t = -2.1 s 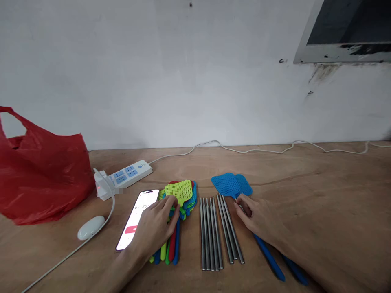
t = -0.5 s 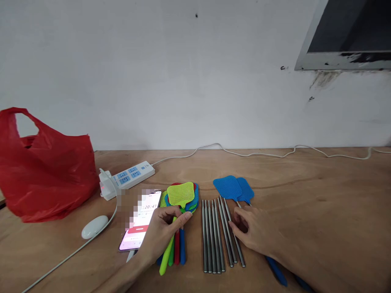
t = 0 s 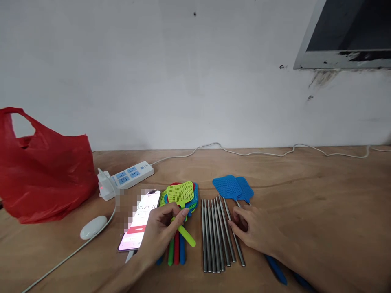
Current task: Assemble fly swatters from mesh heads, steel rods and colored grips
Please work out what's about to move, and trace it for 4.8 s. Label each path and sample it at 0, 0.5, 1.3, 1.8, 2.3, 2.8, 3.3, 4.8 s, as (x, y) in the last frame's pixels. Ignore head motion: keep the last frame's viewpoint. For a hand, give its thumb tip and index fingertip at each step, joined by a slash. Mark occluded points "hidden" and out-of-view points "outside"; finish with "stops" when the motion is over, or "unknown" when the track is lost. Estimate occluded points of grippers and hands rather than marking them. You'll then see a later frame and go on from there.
lime green grip: (185, 234) (196, 223) (198, 227) (198, 229) (199, 225) (199, 231) (197, 237) (271, 255)
steel rod: (233, 232) (234, 233) (237, 233) (239, 233) (248, 205) (234, 206) (235, 218) (246, 207)
lime green mesh head: (180, 193) (180, 193) (180, 193) (180, 193) (180, 193) (180, 193) (180, 193) (186, 202)
left hand: (187, 210)/(178, 227) (199, 230)/(203, 230) (202, 235)/(193, 240) (201, 237)/(190, 243) (199, 234)/(195, 240) (200, 239)/(194, 244) (199, 241)/(197, 244) (187, 211)/(185, 200)
right hand: (232, 220)/(239, 226) (232, 223)/(238, 226) (235, 223)/(241, 228) (236, 225)/(242, 230) (246, 198)/(247, 202) (239, 203)/(231, 205) (230, 220)/(222, 221) (240, 195)/(239, 208)

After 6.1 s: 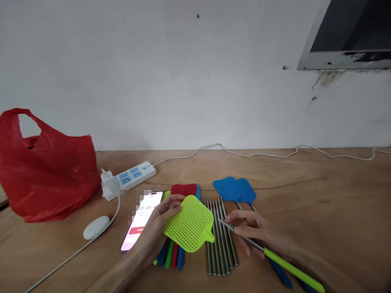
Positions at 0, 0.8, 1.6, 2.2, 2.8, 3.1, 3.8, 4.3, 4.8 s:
lime green grip: (294, 271) (292, 271) (292, 269) (293, 274) (295, 280) (295, 283) (291, 277) (205, 239) (203, 230)
steel rod: (241, 235) (240, 240) (241, 237) (241, 245) (245, 249) (245, 252) (248, 234) (236, 212) (222, 217)
lime green mesh head: (189, 223) (192, 219) (191, 216) (193, 218) (197, 222) (198, 223) (208, 197) (269, 191) (256, 195)
left hand: (186, 203)/(185, 198) (187, 204)/(185, 203) (187, 204)/(184, 202) (194, 214)/(189, 191) (199, 220)/(194, 194) (201, 222)/(194, 193) (189, 208)/(188, 193) (207, 227)/(204, 243) (204, 231)/(200, 243)
right hand: (232, 229)/(224, 227) (233, 237)/(224, 234) (233, 233)/(227, 232) (231, 240)/(226, 245) (231, 242)/(227, 249) (231, 244)/(226, 251) (235, 218)/(232, 226) (247, 205)/(239, 206) (261, 194)/(255, 189)

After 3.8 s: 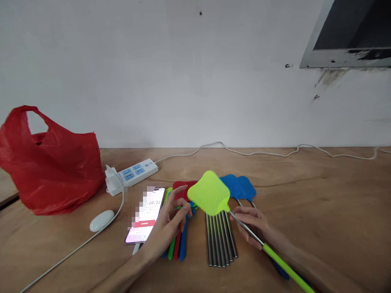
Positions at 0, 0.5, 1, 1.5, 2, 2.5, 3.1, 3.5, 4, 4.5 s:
lime green grip: (287, 269) (206, 232) (204, 224) (203, 225) (209, 235) hidden hidden hidden (181, 255) (181, 246)
steel rod: (247, 229) (236, 207) (223, 212) (221, 214) (222, 226) (224, 232) (221, 224) (219, 231) (214, 236) (219, 228)
lime green mesh head: (209, 193) (268, 187) (256, 192) (247, 193) (251, 200) (252, 204) (255, 195) (263, 197) (252, 211) (267, 207)
left hand: (191, 203)/(189, 189) (207, 221)/(204, 236) (205, 225)/(201, 236) (205, 227)/(202, 236) (217, 237)/(210, 248) (218, 241)/(210, 260) (207, 239)/(191, 254) (201, 248)/(185, 264) (196, 253)/(187, 265) (188, 246)/(183, 262)
right hand: (234, 213)/(232, 221) (247, 201)/(239, 202) (260, 190)/(255, 186) (239, 210)/(231, 205) (233, 216)/(232, 219) (234, 222)/(229, 226) (241, 206)/(239, 213) (246, 211)/(238, 215) (251, 209)/(249, 186) (262, 192)/(258, 198)

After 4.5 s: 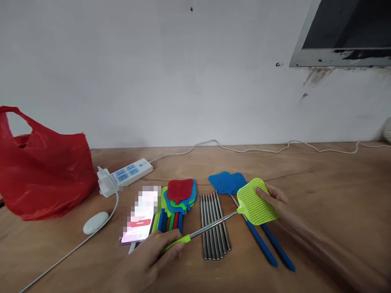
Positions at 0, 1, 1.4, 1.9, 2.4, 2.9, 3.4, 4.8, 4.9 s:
lime green grip: (176, 243) (195, 225) (201, 237) (255, 251) (256, 244) (258, 245) (259, 251) (260, 255) (260, 255)
steel rod: (213, 224) (213, 212) (226, 209) (242, 209) (237, 209) (239, 205) (242, 206) hidden hidden
lime green mesh head: (257, 202) (245, 191) (256, 184) (226, 173) (220, 183) (225, 182) (231, 184) stops
left hand: (183, 243)/(179, 258) (198, 227)/(193, 243) (206, 223)/(200, 243) (198, 216)/(194, 231) (195, 221)/(191, 235) (194, 221)/(191, 235) (193, 220)/(192, 231) (186, 213)/(187, 217) (182, 209)/(182, 212)
right hand: (253, 188)/(249, 194) (256, 191)/(245, 191) (235, 200)/(230, 203) (230, 192)/(239, 197) (230, 198)/(233, 199) (236, 199)/(237, 200) (241, 201)/(239, 201) (232, 206)/(233, 208) (229, 209)/(231, 211)

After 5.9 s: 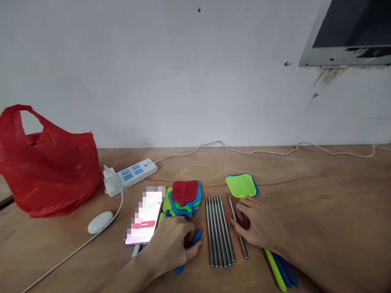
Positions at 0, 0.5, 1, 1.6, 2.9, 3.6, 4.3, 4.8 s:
blue grip: (193, 243) (198, 243) (196, 227) (196, 226) (224, 244) (245, 255) (246, 258) (253, 256)
steel rod: (237, 225) (241, 227) (246, 199) (238, 206) (242, 204) (246, 206) stops
blue mesh head: (199, 194) (199, 194) (199, 194) (199, 194) (199, 194) (201, 195) (198, 196) (212, 210)
red mesh head: (185, 191) (185, 191) (185, 191) (185, 191) (185, 191) (188, 194) (179, 195) (195, 200)
left hand: (196, 241)/(187, 248) (198, 245)/(193, 250) (200, 231)/(202, 234) (201, 227)/(208, 222) (194, 217)/(200, 215) (193, 219)/(198, 207) (193, 215)/(194, 203) (197, 230)/(207, 216)
right hand: (235, 219)/(243, 223) (239, 221)/(245, 226) (248, 193)/(240, 199) (243, 200)/(240, 202) (242, 197)/(237, 206) (243, 194)/(241, 208) stops

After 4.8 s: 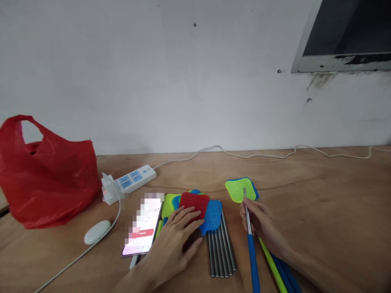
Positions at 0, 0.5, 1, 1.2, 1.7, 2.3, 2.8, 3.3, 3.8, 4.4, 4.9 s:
blue grip: (254, 264) (271, 264) (279, 262) (281, 264) (287, 267) (281, 263) (280, 265) (285, 272) (288, 271) (299, 280) (301, 278)
steel rod: (247, 212) (250, 215) (252, 214) (252, 216) (248, 224) (264, 208) (255, 213) (249, 224) (252, 225) (248, 243) (249, 242)
blue mesh head: (211, 216) (207, 215) (210, 219) (210, 221) (213, 227) (233, 199) (225, 210) (216, 232) (204, 209) (201, 207) (200, 209)
red mesh head: (194, 206) (184, 202) stops
left hand: (197, 238)/(207, 222) (193, 229)/(198, 210) (201, 234)/(208, 232) (201, 238)/(209, 229) (196, 237)/(207, 234) (202, 240)/(210, 231) (199, 234)/(205, 217) (203, 232)/(207, 219) (198, 218)/(197, 220) (199, 219)/(194, 216) (198, 221)/(193, 215)
right hand: (242, 199)/(243, 214) (241, 200)/(247, 218) (240, 199)/(249, 218) (240, 200)/(249, 220) (233, 206)/(228, 222) (245, 202)/(248, 205) (237, 209)/(238, 206) (230, 232)/(236, 222) (235, 205)/(231, 219) (228, 230)/(225, 245) (228, 233)/(225, 248)

